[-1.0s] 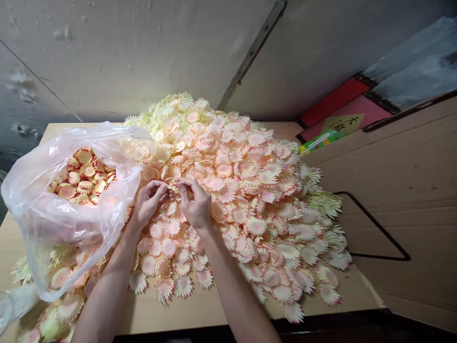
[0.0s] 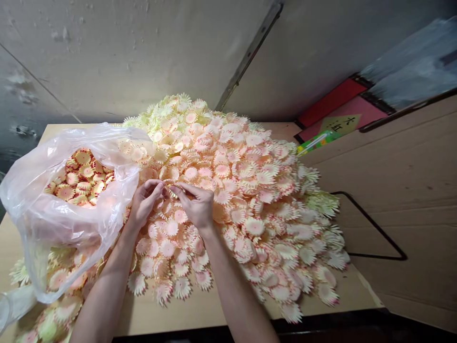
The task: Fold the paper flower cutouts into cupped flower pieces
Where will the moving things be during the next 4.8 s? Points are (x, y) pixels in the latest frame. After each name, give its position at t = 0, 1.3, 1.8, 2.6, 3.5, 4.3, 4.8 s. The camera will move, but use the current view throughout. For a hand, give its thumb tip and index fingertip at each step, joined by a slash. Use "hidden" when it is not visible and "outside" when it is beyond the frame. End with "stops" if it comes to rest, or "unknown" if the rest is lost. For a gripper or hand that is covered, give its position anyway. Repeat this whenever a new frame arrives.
right hand: (172, 188)/(170, 189) (173, 189)/(171, 187) (174, 189)/(171, 185) (173, 190)/(168, 188) (191, 185)/(190, 184) (170, 191)/(171, 189) (172, 190)/(169, 193)

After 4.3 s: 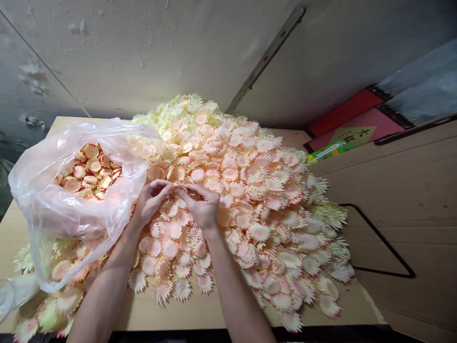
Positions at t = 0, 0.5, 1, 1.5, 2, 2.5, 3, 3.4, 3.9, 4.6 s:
left hand: (174, 186)/(173, 187) (175, 187)/(174, 187) (174, 186)/(174, 188) (176, 190)/(176, 186) (176, 189)/(173, 190) (176, 189)/(174, 188) (175, 188)/(173, 189) (177, 187)/(174, 188) (166, 184)/(165, 183) (173, 185)/(170, 186)
right hand: (176, 190)/(177, 188) (178, 189)/(174, 192) (175, 191)/(176, 189) (181, 187)/(182, 198) (178, 188)/(184, 181) (180, 189)/(181, 186) (181, 189)/(178, 188) (187, 183)/(186, 184) (216, 177)/(213, 175) (196, 180)/(196, 170)

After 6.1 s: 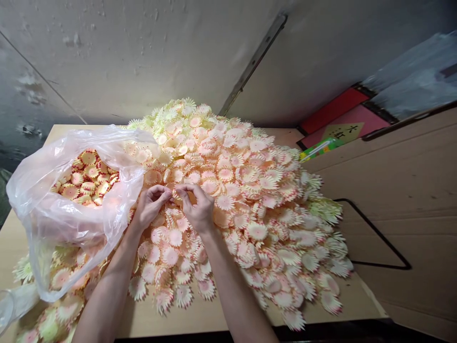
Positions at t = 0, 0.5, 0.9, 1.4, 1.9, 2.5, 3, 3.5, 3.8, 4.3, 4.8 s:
left hand: (173, 191)/(171, 196) (175, 191)/(172, 197) (169, 187)/(167, 189) (169, 187)/(171, 190) (172, 190)/(172, 191) (170, 188)/(169, 192) (172, 188)/(171, 194) (165, 187)/(164, 191) (166, 186)/(165, 189) (167, 186)/(169, 187) (172, 190)/(172, 188)
right hand: (180, 190)/(177, 191) (195, 184)/(193, 186) (189, 185)/(192, 177) (174, 192)/(175, 190) (176, 191)/(180, 190) (180, 189)/(180, 188) (192, 186)/(193, 186) (214, 183)/(216, 186) (197, 183)/(204, 174) (178, 191)/(177, 186) (177, 190)/(179, 188)

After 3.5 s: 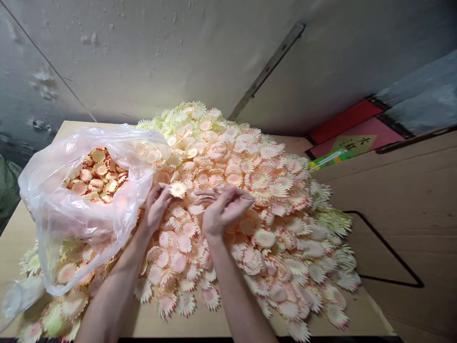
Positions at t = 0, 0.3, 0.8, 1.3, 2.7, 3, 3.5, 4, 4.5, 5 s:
small stack of pink-edged paper flower cutouts: (178, 190) (183, 189) (182, 190) (185, 192) (185, 192) (186, 193) (186, 193) (185, 193) (188, 196) (180, 187)
left hand: (175, 188)/(173, 192) (176, 187)/(173, 190) (177, 188)/(178, 188) (182, 192)/(180, 190) (182, 192)/(181, 192) (183, 194)/(182, 192) (183, 193)/(183, 195) (182, 192)/(179, 195) (185, 192)/(181, 198) (172, 186)/(171, 189)
right hand: (225, 188)/(226, 191) (208, 186)/(214, 177) (187, 192)/(186, 188) (186, 192)/(188, 190) (187, 193)/(188, 190) (188, 191)/(188, 185) (186, 192)/(192, 191) (187, 191)/(185, 194) (203, 187)/(200, 188) (223, 183)/(217, 180)

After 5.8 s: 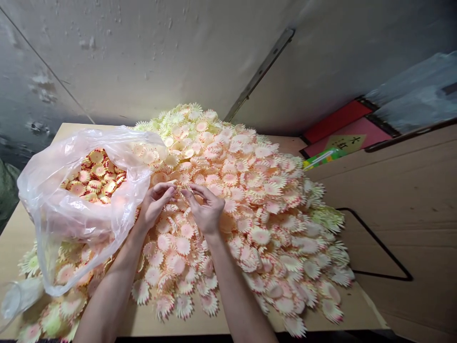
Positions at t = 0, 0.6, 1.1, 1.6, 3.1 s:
right hand: (183, 191)/(185, 187) (183, 194)/(176, 188) (187, 192)/(188, 189) (182, 194)/(181, 192) (184, 193)/(181, 190)

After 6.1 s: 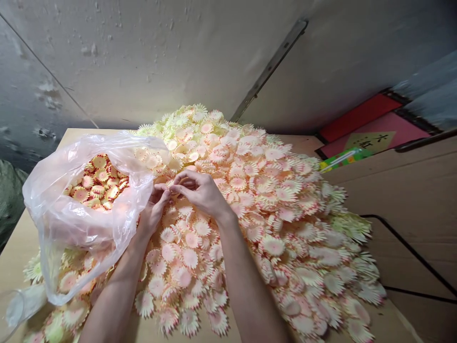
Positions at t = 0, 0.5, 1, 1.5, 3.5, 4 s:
small stack of pink-edged paper flower cutouts: hidden hidden hidden hidden (110, 192) (141, 178)
left hand: (169, 191)/(167, 193) (170, 192)/(167, 193) (174, 194)/(170, 179) (172, 192)/(169, 172) (175, 196)/(182, 188) (170, 188)/(175, 186)
right hand: (169, 187)/(174, 187) (177, 169)/(177, 174) (231, 152)/(218, 138) (212, 268)/(201, 271) (113, 197)/(110, 197) (141, 185)/(140, 176)

